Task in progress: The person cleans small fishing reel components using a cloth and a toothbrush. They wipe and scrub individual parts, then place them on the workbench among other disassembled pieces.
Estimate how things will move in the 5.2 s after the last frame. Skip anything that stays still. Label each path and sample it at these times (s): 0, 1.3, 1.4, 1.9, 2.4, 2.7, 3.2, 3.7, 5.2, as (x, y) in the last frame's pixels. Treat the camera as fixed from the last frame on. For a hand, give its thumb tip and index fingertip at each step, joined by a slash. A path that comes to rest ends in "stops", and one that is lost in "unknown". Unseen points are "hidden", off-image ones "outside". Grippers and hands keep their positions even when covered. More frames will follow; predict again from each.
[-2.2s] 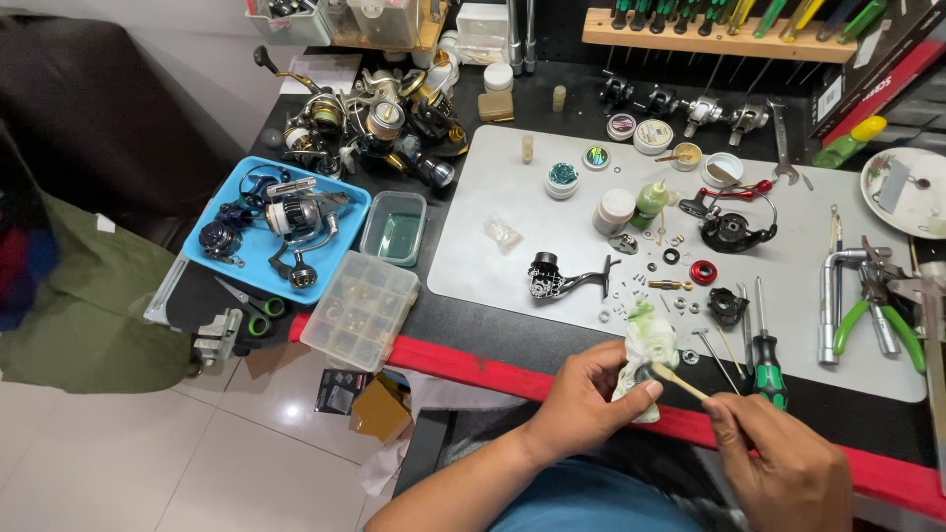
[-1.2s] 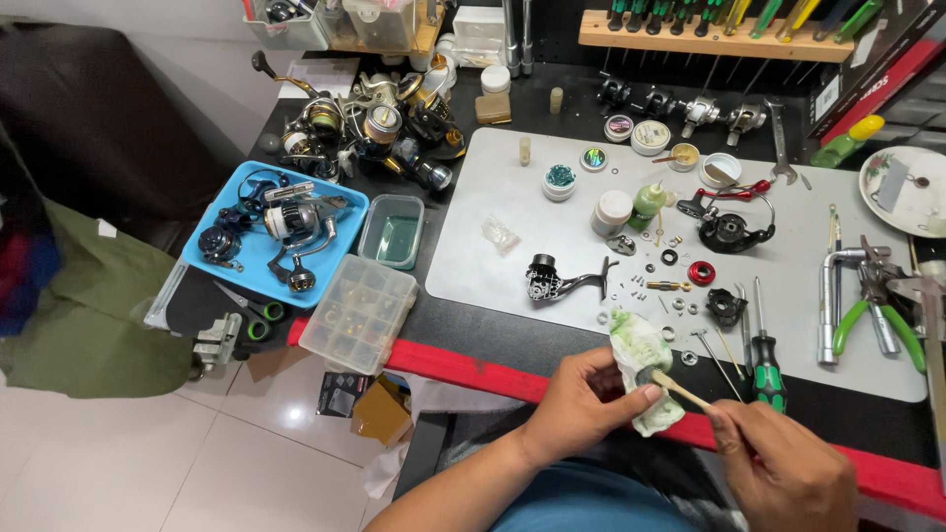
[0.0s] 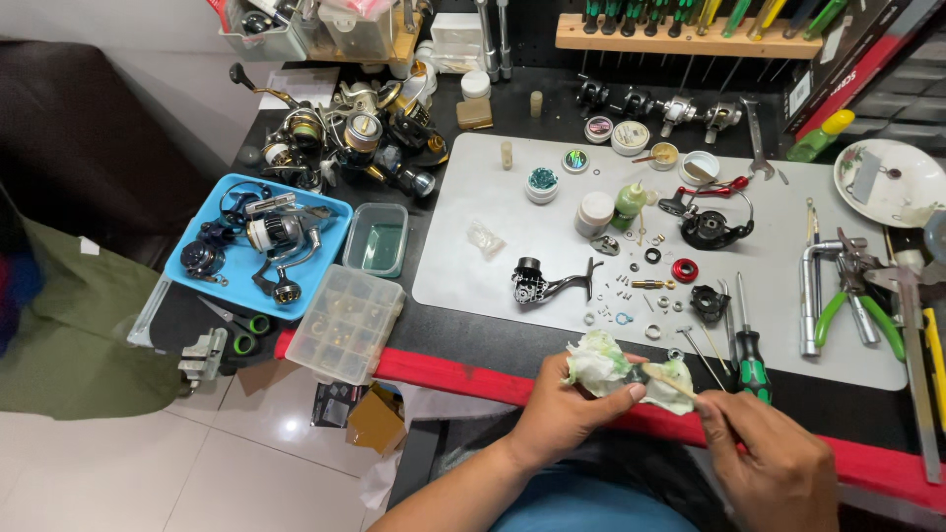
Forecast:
green-stained white cloth: (609, 368) (603, 370) (600, 367) (591, 354) stops
wooden toothbrush: (689, 395) (689, 385) (692, 383) (668, 378) stops
round metal reel gear with shaft: (636, 375) (629, 367) (625, 365) (621, 352) stops
left hand: (642, 389)/(642, 366) (631, 382)/(621, 361) (629, 378)/(619, 358) (622, 363)/(611, 345) stops
right hand: (701, 407)/(701, 396) (706, 402)/(701, 395) (709, 396)/(689, 391) (674, 389)/(668, 384) stops

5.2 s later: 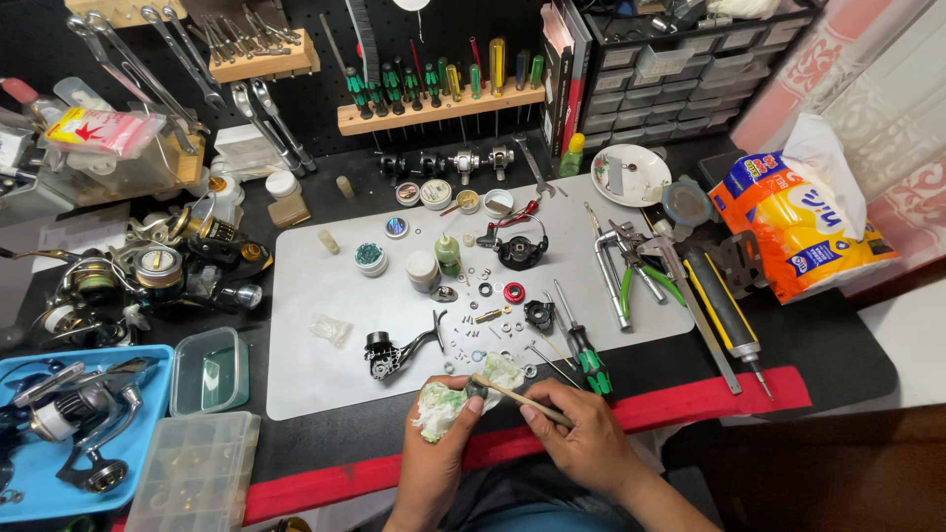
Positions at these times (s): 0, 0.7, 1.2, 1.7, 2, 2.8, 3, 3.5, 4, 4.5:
green-stained white cloth: (449, 402) (450, 402) (450, 403) (449, 397) (440, 406) (440, 409) (442, 409) (446, 411) (445, 411) (430, 408)
wooden toothbrush: (522, 399) (523, 400) (523, 401) (526, 395) (536, 398) (522, 387) (522, 393) (523, 402) (549, 394) (540, 398)
round metal reel gear with shaft: (475, 389) (475, 390) (475, 390) (471, 383) (461, 392) (463, 395) (463, 396) (468, 397) (467, 395) (451, 390)
left hand: (478, 400)/(466, 386) (478, 400)/(467, 385) (477, 400)/(467, 386) (474, 394)/(466, 380) (464, 403)/(463, 381) (469, 410)/(465, 388) (471, 408)/(466, 388) (477, 411)/(470, 386) (476, 410)/(467, 389) (458, 404)/(445, 375)
right hand: (525, 410)/(526, 405) (525, 412)/(524, 405) (525, 413)/(524, 407) (540, 401)/(531, 404) (551, 405)/(547, 401) (536, 397)/(531, 390) (535, 400)/(529, 390) (538, 410)/(534, 399) (561, 404)/(557, 397) (553, 403)/(548, 400)

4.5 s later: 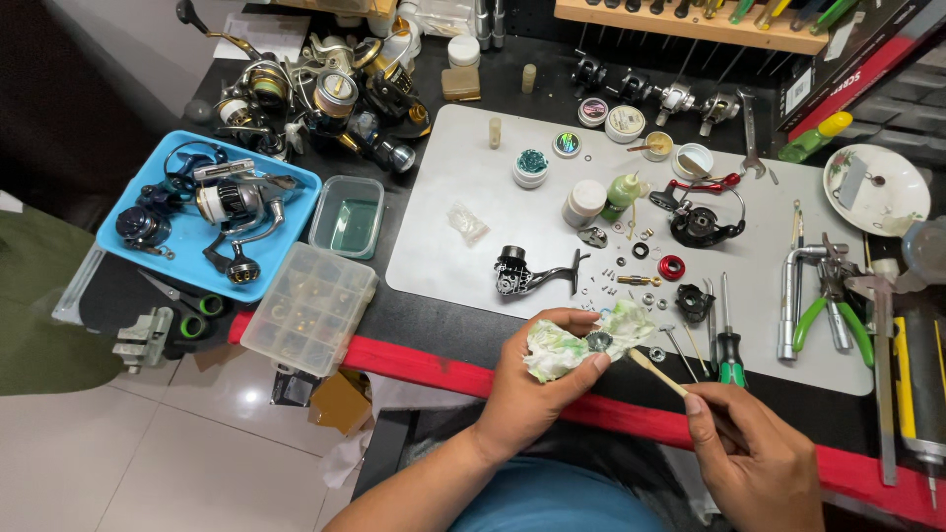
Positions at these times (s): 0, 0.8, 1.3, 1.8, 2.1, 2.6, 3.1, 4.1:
green-stained white cloth: (568, 349) (523, 331) (593, 366) (646, 368) (636, 373) (620, 363) (618, 360) (615, 349)
wooden toothbrush: (677, 389) (674, 391) (717, 385) (738, 372) (736, 378) (731, 394) (724, 389) (738, 351)
round metal reel gear with shaft: (597, 341) (550, 315) (616, 363) (676, 362) (696, 362) (667, 366) (660, 363) (668, 364)
left hand: (603, 359)/(594, 323) (555, 333)/(548, 304) (618, 383)/(616, 348) (664, 384)/(676, 345) (660, 382)/(669, 349) (653, 367)/(663, 354) (651, 365)/(660, 343) (633, 354)/(635, 325)
right hand: (694, 401)/(686, 395) (691, 398)/(682, 395) (688, 401)/(695, 381) (694, 383)/(693, 345) (713, 369)/(710, 344) (676, 377)/(682, 361) (669, 369)/(679, 364) (688, 361)/(675, 370)

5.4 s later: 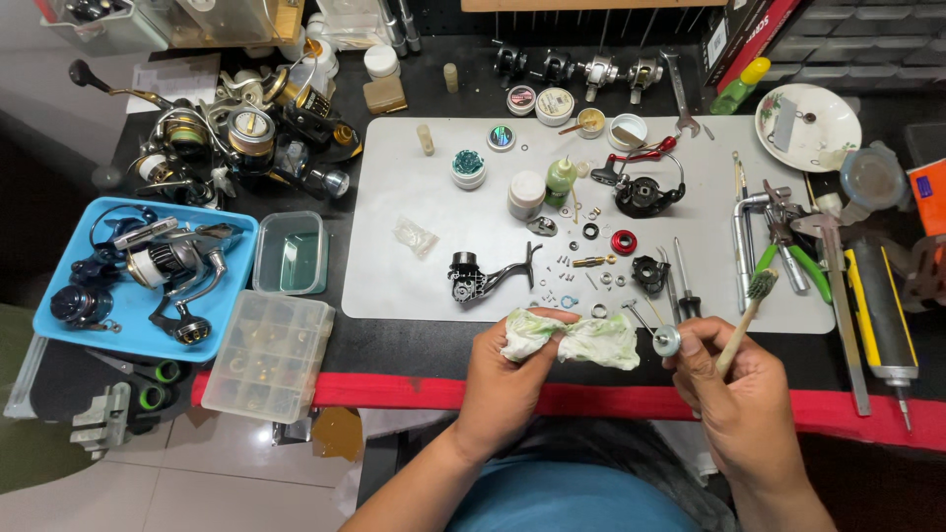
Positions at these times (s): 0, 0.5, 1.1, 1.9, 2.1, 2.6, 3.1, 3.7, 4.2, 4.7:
green-stained white cloth: (573, 337) (559, 355) (523, 345) (528, 348) (581, 335) (576, 300) (608, 334) (603, 340) (589, 333) (592, 334)
wooden toothbrush: (741, 328) (732, 331) (707, 341) (713, 334) (720, 339) (775, 352) (707, 336) (680, 349) (686, 354) (675, 345)
round metal reel gear with shaft: (665, 341) (659, 344) (639, 357) (634, 344) (636, 338) (663, 338) (650, 323) (627, 324) (596, 299) (598, 303)
left hand: (560, 331)/(573, 321) (556, 334)/(555, 342) (503, 344)/(531, 320) (532, 343)/(543, 315) (591, 319)/(594, 307) (577, 309)/(557, 257) (613, 332)/(611, 303) (624, 330)/(622, 305) (599, 315)/(594, 286) (602, 316)/(599, 287)
right hand: (685, 340)/(673, 341) (677, 344)/(670, 346) (656, 354)/(648, 361) (647, 351)/(647, 347) (648, 352)/(645, 343) (686, 358)/(681, 341) (656, 340)/(659, 319) (647, 354)/(646, 327) (661, 368)/(658, 348) (672, 359)/(652, 352)

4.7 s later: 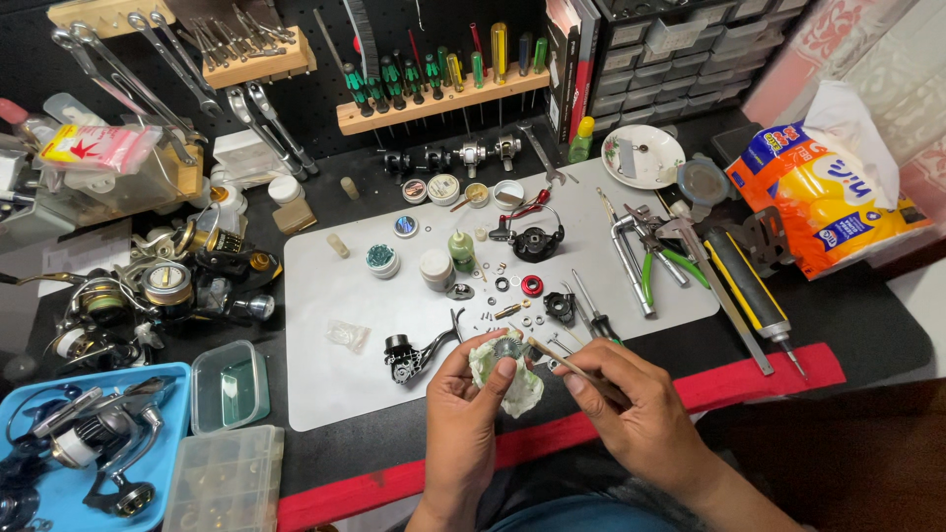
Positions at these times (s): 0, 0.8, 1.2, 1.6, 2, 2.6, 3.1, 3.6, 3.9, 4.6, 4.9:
wooden toothbrush: (571, 366) (579, 368) (573, 382) (572, 380) (584, 368) (579, 360) (576, 365) (575, 372) (582, 374) (594, 371) (551, 396)
round metal reel gear with shaft: (507, 349) (523, 372) (527, 380) (524, 385) (528, 379) (528, 376) (526, 380) hidden hidden hidden hidden
left hand: (511, 360)/(505, 335) (533, 386)/(518, 350) (538, 395)/(513, 356) (537, 395)/(509, 365) (539, 396)/(517, 376) (540, 391)/(528, 364) (543, 397)/(530, 379) (543, 402)/(538, 377) (542, 404)/(537, 389) (534, 392)/(511, 370) (539, 387)/(533, 382)
right hand: (570, 379)/(557, 378) (602, 367)/(599, 388) (590, 382)/(598, 387) (593, 374)/(602, 380) (605, 362)/(615, 372) (599, 356)/(611, 362) (595, 363)/(611, 363) (596, 371)/(608, 366) (602, 370)/(613, 374) (610, 392)/(584, 391) (545, 404)/(535, 383)

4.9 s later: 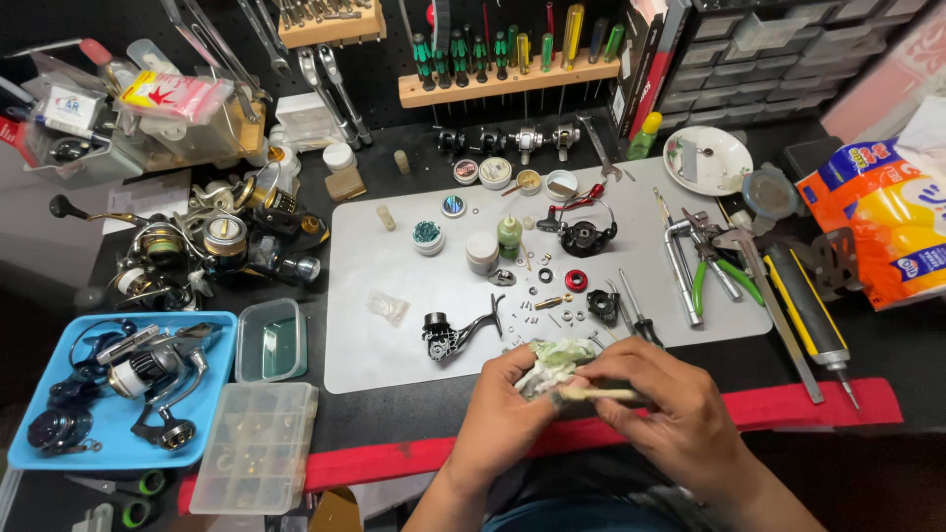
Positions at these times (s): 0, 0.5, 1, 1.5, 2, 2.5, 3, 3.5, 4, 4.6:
green-stained white cloth: (553, 364) (548, 370) (552, 375) (527, 363) (520, 365) (523, 366) (512, 365) (539, 378) (549, 367) (584, 314)
wooden toothbrush: (599, 393) (639, 377) (624, 376) (614, 339) (608, 340) (619, 341) (650, 306) (676, 323) (712, 346) (722, 295)
round metal reel gear with shaft: hidden (585, 368) (586, 372) (555, 347) (559, 350) (566, 341) (544, 350) (601, 363) (628, 348) (632, 329)
left hand: (584, 383)/(576, 377) (543, 374)/(578, 362) (586, 373)/(587, 360) (553, 355)/(560, 336) (556, 357)/(558, 340) (563, 359)/(563, 342) (549, 367)/(546, 339) (564, 392)/(566, 340) (533, 344)/(536, 362) (595, 317)/(581, 307)
right hand: (592, 400)/(584, 378) (602, 371)/(592, 365) (607, 374)/(587, 361) (630, 347)/(625, 360) (626, 351)/(634, 348) (641, 348)/(640, 355) (664, 309)/(661, 328) (632, 363)/(613, 343) (639, 347)/(634, 334) (644, 333)/(628, 322)

